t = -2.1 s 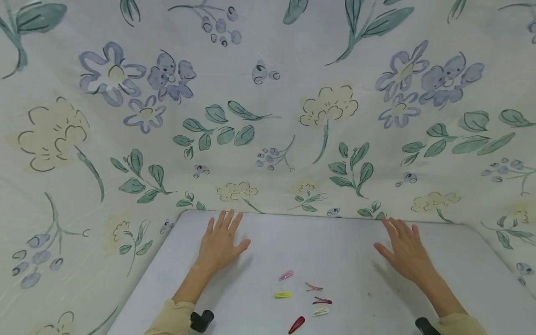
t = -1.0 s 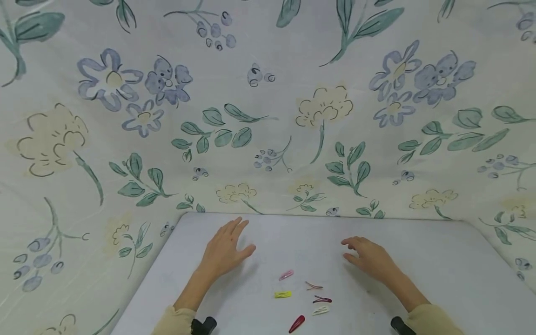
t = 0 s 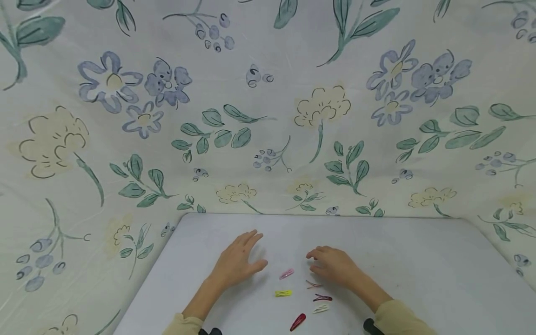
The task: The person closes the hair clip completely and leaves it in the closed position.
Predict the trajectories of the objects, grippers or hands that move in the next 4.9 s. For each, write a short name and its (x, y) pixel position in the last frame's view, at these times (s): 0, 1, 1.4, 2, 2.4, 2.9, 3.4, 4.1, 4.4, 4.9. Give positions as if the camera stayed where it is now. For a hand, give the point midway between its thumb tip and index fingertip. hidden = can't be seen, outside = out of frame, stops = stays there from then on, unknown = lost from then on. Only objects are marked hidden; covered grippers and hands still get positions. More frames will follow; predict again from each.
pink hair clip: (286, 274) (286, 274) (286, 274) (288, 273) (287, 273) (287, 273) (287, 273) (290, 269) (292, 263) (298, 259)
left hand: (251, 246) (267, 266) (270, 269) (273, 271) (272, 270) (272, 271) (271, 271) (274, 266) (276, 261) (283, 257)
right hand: (295, 264) (281, 267) (279, 267) (277, 268) (277, 269) (277, 269) (277, 270) (280, 267) (283, 263) (289, 257)

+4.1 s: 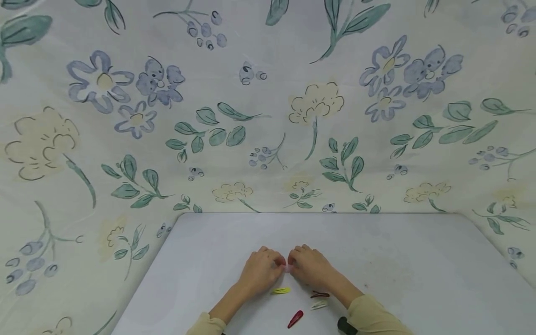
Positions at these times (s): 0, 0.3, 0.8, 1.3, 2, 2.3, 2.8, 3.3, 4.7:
pink hair clip: (286, 267) (289, 261) (295, 257) (298, 248) (300, 243) stops
left hand: (271, 264) (273, 260) (279, 255) (282, 246) stops
right hand: (276, 265) (280, 261) (285, 255) (290, 248) (292, 242) (292, 243) (292, 242) (292, 243) (287, 242)

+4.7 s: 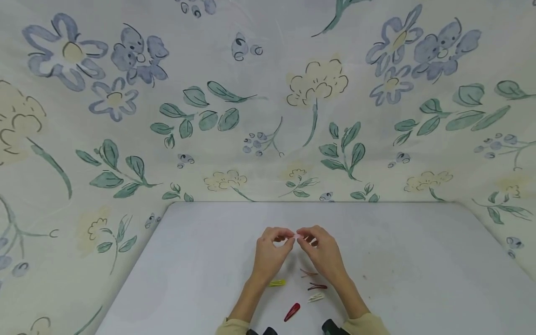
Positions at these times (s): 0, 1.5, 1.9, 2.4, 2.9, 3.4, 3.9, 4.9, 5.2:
pink hair clip: (296, 235) (282, 237) stops
left hand: (281, 236) (263, 236) (263, 237) (263, 237) (263, 237) (259, 240) (258, 250) (260, 278) (260, 281)
right hand: (283, 235) (272, 235) (272, 236) (272, 236) (272, 237) (271, 243) (271, 256) (268, 276) (268, 280)

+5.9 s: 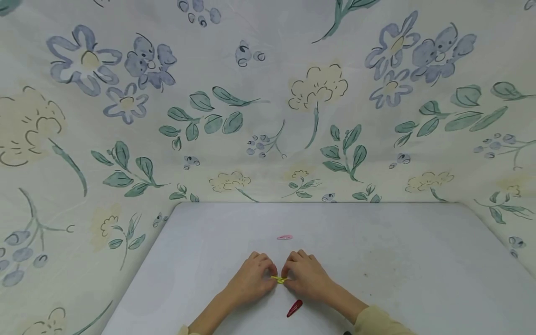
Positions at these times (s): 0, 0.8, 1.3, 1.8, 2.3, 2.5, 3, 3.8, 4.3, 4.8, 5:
yellow hair clip: (280, 279) (280, 279) (285, 264) (294, 255) (301, 251) (301, 248) (304, 240) (304, 237) stops
left hand: (262, 276) (262, 277) (267, 262) (277, 253) (282, 248) (284, 246) (287, 239) (287, 234) stops
right hand: (272, 279) (272, 278) (276, 263) (284, 253) (287, 248) (289, 247) (294, 239) (294, 234) stops

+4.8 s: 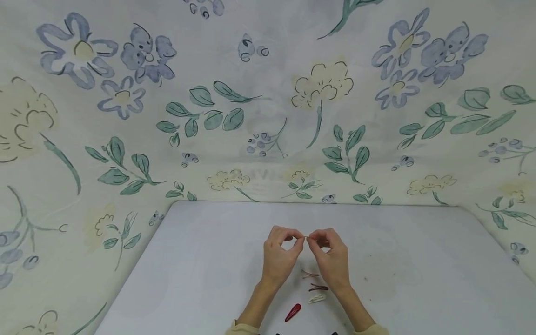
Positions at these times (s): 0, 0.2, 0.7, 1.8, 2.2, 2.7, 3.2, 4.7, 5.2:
yellow hair clip: (306, 236) (304, 237) (304, 236) (304, 233) (307, 224) (310, 227) (309, 237) stops
left hand: (289, 236) (288, 236) (287, 236) (286, 232) (287, 223) (290, 228) (289, 236) (286, 234) (285, 240)
right hand: (295, 237) (295, 236) (295, 236) (294, 234) (298, 225) (302, 229) (301, 236) (303, 238) (305, 243)

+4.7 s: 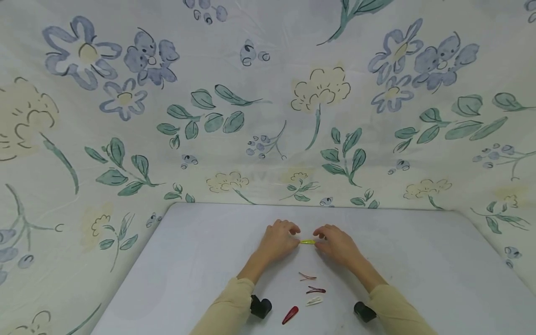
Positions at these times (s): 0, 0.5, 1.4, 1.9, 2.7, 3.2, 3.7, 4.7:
peach hair clip: (307, 277) (307, 277) (307, 277) (307, 276) (308, 273) (304, 265) (297, 256) (296, 238)
left hand: (285, 235) (284, 241) (289, 269) (289, 276) (287, 272) (285, 262) (279, 254) (279, 238)
right hand: (301, 240) (303, 245) (297, 269) (300, 274) (299, 271) (295, 262) (288, 257) (284, 237)

